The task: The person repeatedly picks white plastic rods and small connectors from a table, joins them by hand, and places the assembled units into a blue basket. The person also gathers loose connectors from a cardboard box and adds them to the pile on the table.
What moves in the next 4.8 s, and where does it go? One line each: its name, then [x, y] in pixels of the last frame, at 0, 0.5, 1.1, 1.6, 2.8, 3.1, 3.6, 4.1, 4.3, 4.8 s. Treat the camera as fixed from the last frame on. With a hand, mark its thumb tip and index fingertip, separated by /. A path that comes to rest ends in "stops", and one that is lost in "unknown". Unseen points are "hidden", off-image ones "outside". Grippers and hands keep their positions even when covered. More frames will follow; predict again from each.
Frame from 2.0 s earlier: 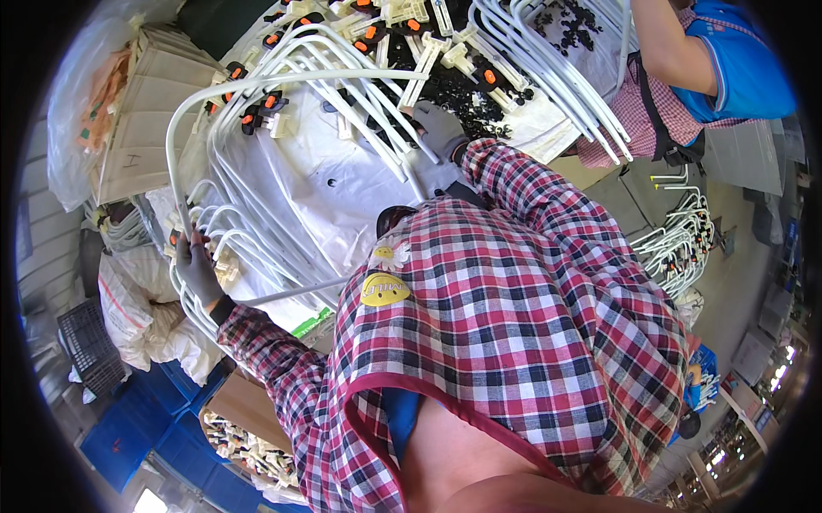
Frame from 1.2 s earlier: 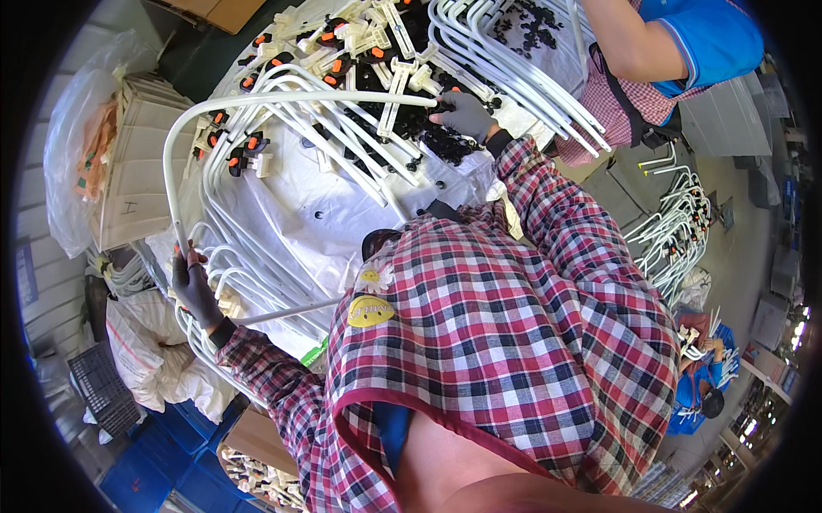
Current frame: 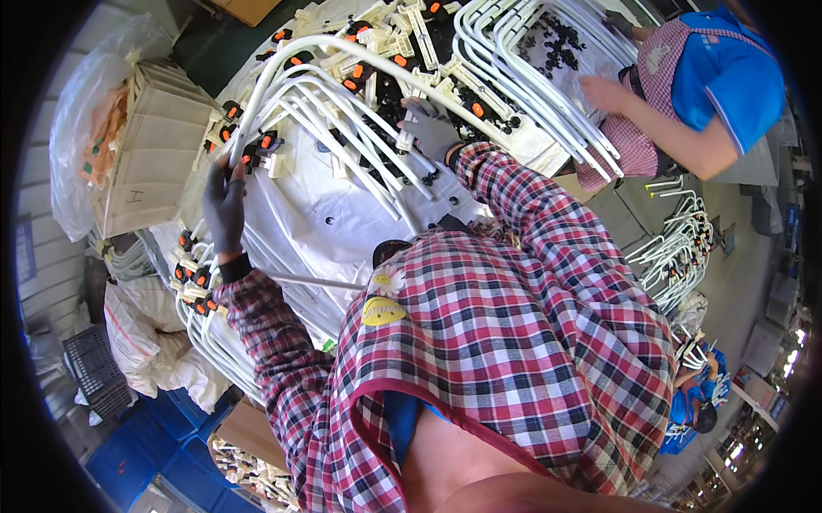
white U-shaped rod: [234, 160] [184, 261] [220, 170] [241, 160] [193, 216] [189, 227] [187, 225] [185, 254] [191, 230] [265, 137]
cream and black connector with orange knob: [414, 118] [474, 95] [369, 40] hidden [192, 235] [189, 243] [185, 241] [181, 264] [184, 240] [246, 137]
small black ring clip: hidden hidden hidden hidden [427, 117] [443, 109] [446, 103] [459, 112] [396, 102] [283, 115]
left hand: [240, 165]/[234, 155] [188, 267]/[190, 261] [222, 181]/[203, 155] [251, 163]/[222, 132] [202, 231]/[199, 230] [200, 239]/[197, 238] [194, 235]/[194, 233] [194, 262]/[197, 259] [196, 239]/[200, 233] [256, 166]/[266, 136]
right hand: [414, 135]/[403, 122] [499, 78]/[484, 82] [354, 69]/[361, 54] [320, 25]/[330, 16] [423, 128]/[426, 121] [440, 118]/[435, 110] [435, 117]/[429, 110] [453, 128]/[449, 134] [384, 125]/[398, 114] [301, 92]/[311, 83]

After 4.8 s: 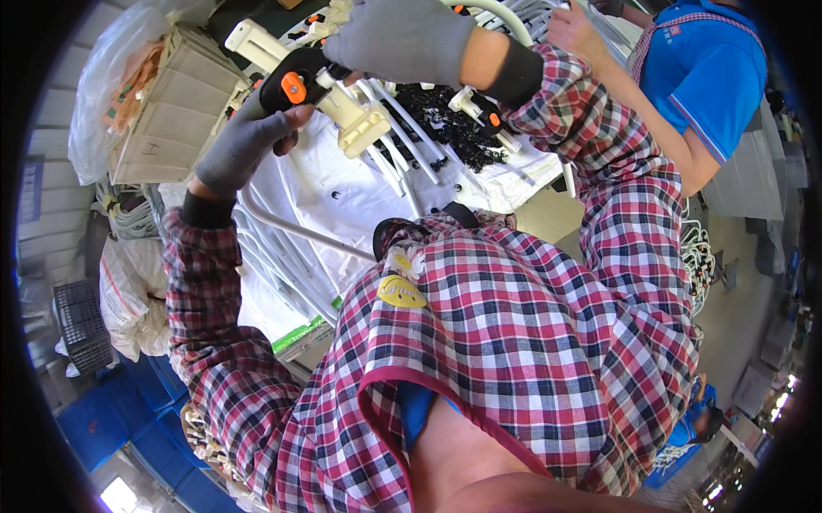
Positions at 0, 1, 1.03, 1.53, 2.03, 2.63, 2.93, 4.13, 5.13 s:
white U-shaped rod: [315, 90] [390, 56] [391, 55] [377, 64] [369, 68] [396, 59] [425, 47] [222, 289] [202, 295]
white U-shaped rod: hidden hidden hidden hidden hidden hidden hidden [269, 108] [272, 34]
cream and black connector with orange knob: [295, 86] [365, 58] [366, 57] [363, 50] [359, 53] [377, 57] [397, 53] [222, 289] [207, 297]
left hand: [301, 114]/[312, 93] [360, 95]/[362, 56] [359, 92]/[365, 54] [353, 83]/[380, 42] [349, 85]/[376, 56] [372, 94]/[390, 55] [381, 98]/[381, 52] [308, 289]/[297, 287] [285, 254]/[254, 252]
right hand: [358, 53]/[369, 47] [449, 183]/[445, 181] [448, 171]/[444, 168] [405, 55]/[399, 33] [401, 66]/[388, 40] [397, 72]/[414, 53] [419, 64]/[436, 37] [436, 165]/[435, 159] [488, 119]/[480, 150]

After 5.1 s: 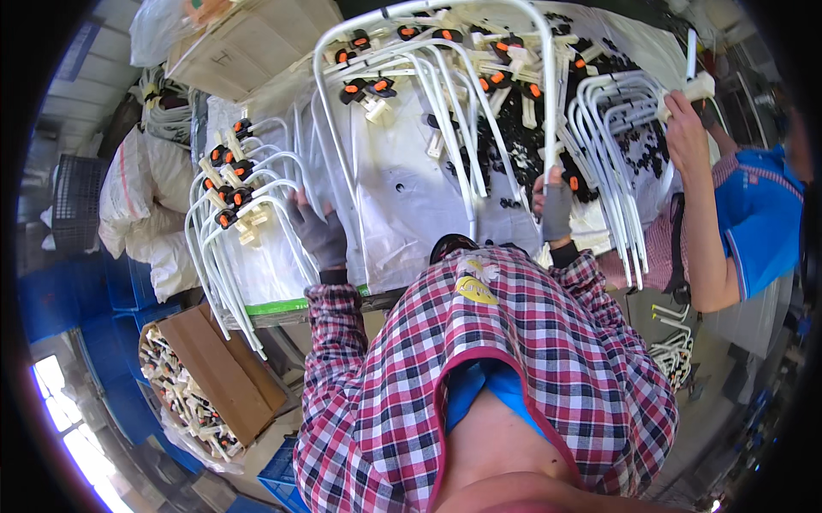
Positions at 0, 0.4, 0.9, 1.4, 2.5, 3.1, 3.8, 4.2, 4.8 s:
white U-shaped rod: [417, 5] [340, 0] [274, 131] [208, 191] [382, 77] [279, 96] [232, 137] [240, 132] [354, 84]
cream and black connector with orange knob: [575, 183] [575, 183] [575, 183] [575, 183] hidden [545, 175] [553, 175] [551, 167] [543, 75]
small black ring clip: hidden hidden hidden [516, 157] [537, 48] hidden hidden hidden hidden
left hand: [324, 204]/[298, 188] [376, 36]/outside [288, 125]/[289, 131] [225, 187]/[227, 185] [427, 105]/[420, 59] [309, 96]/[308, 83] [250, 140]/[254, 135] [259, 133]/[265, 127] [391, 97]/[382, 49]
right hand: [556, 166]/[537, 188] [615, 182]/[587, 201] [539, 173]/[538, 164] [509, 165]/[517, 153] [521, 64]/[533, 65] [544, 197]/[549, 203] [568, 150]/[555, 145] [571, 145]/[555, 141] [520, 69]/[513, 51]

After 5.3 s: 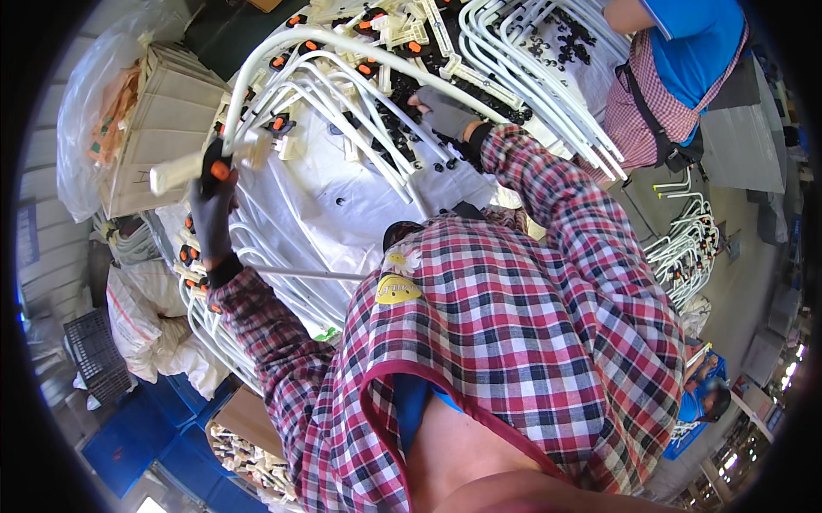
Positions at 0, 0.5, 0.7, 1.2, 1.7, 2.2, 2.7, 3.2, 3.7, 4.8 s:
white U-shaped rod: [226, 154] [194, 257] [192, 237] [190, 226] [197, 237] [296, 124] [378, 84] [350, 89] [348, 87] [338, 96]
cream and black connector with orange knob: [218, 169] [193, 271] [190, 251] [187, 240] [185, 237] [279, 126] [367, 98] [328, 90] [331, 78] [324, 82]
small black ring clip: hidden [435, 107] [442, 98] [456, 101] [466, 120] [320, 100] hidden hidden hidden hidden
left hand: [232, 171]/[225, 163] [202, 261]/[189, 251] [201, 244]/[197, 240] [200, 229]/[190, 219] [199, 233]/[196, 219] [296, 159]/[301, 105] [360, 119]/[374, 61] [331, 127]/[332, 79] [325, 112]/[342, 64] [328, 119]/[340, 66]
right hand: [414, 112]/[406, 103] [431, 114]/[440, 102] [443, 107]/[444, 91] [445, 112]/[443, 102] [464, 132]/[456, 142] [335, 83]/[348, 68] [484, 112]/[485, 96] [467, 149]/[471, 131] [427, 87]/[422, 77] [364, 68]/[377, 43]

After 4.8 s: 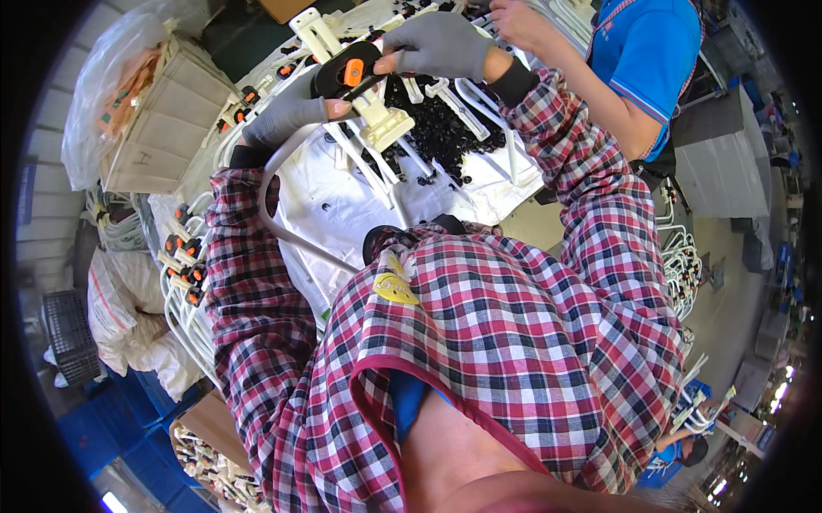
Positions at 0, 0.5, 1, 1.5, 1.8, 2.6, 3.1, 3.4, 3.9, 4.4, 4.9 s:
white U-shaped rod: [362, 86] [294, 64] [161, 318] [195, 307] [210, 311] stops
white U-shaped rod: hidden [229, 148] [229, 148] [229, 148] [260, 85] [151, 174] [168, 58] [197, 207] [178, 307] [171, 239] [219, 159]
cream and black connector with orange knob: [351, 72] [300, 48] [162, 325] [197, 304] [208, 313] stops
small black ring clip: hidden hidden hidden hidden hidden hidden hidden hidden [423, 117] [437, 112] [374, 39]
left hand: [347, 108]/[360, 66] [272, 231]/[227, 215] [268, 282]/[249, 281] [293, 291]/[277, 289] [293, 298]/[266, 301] [193, 195]/[127, 218] [185, 75]/[180, 53] [203, 205]/[202, 215] [183, 302]/[190, 308] [179, 243]/[185, 247] [243, 175]/[220, 148]
right hand: [382, 71]/[396, 51] [487, 124]/[486, 138] [377, 233]/[368, 220] [417, 172]/[416, 165] [409, 148]/[410, 130] [503, 98]/[480, 131] [483, 81]/[463, 109] [430, 115]/[423, 105] [421, 108]/[417, 106] [435, 113]/[426, 110] [362, 68]/[372, 54]

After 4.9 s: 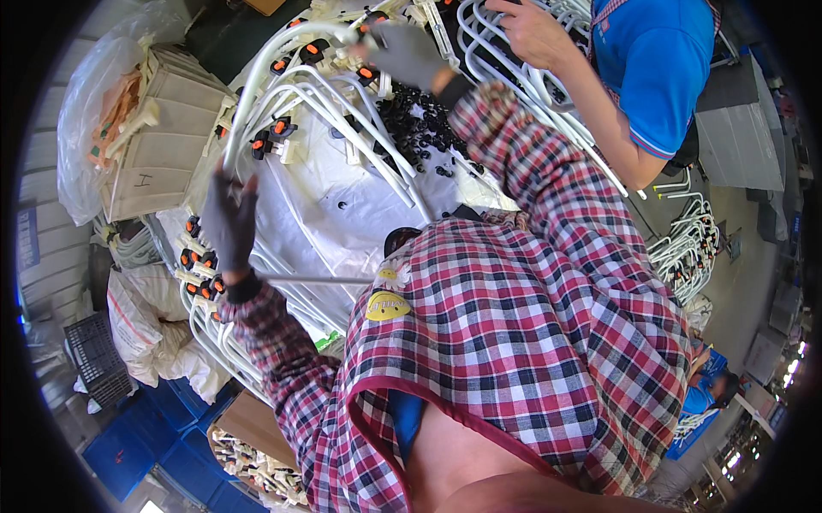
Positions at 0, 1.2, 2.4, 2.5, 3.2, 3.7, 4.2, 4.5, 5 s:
white U-shaped rod: [229, 167] [200, 199] [191, 243] [192, 243] [277, 114] [201, 280] [198, 227] [196, 210] [187, 238]
cream and black connector with orange knob: hidden [459, 82] [463, 99] [462, 97] [270, 118] [195, 290] [191, 239] [190, 224] [182, 251]
small black ring clip: hidden hidden hidden hidden hidden hidden [441, 100] [468, 101] [464, 110]
left hand: [251, 180]/[226, 158] [207, 194]/[203, 188] [196, 246]/[197, 235] [196, 246]/[197, 235] [283, 131]/[277, 124] [205, 285]/[205, 287] [200, 237]/[199, 229] [202, 221]/[194, 211] [195, 245]/[191, 233]
right hand: [355, 62]/[365, 46] [480, 70]/[479, 61] [465, 66]/[447, 75] [466, 65]/[448, 74] [272, 127]/[230, 82] [421, 108]/[410, 99] [439, 108]/[438, 91] [452, 108]/[464, 99] [459, 116]/[444, 117]

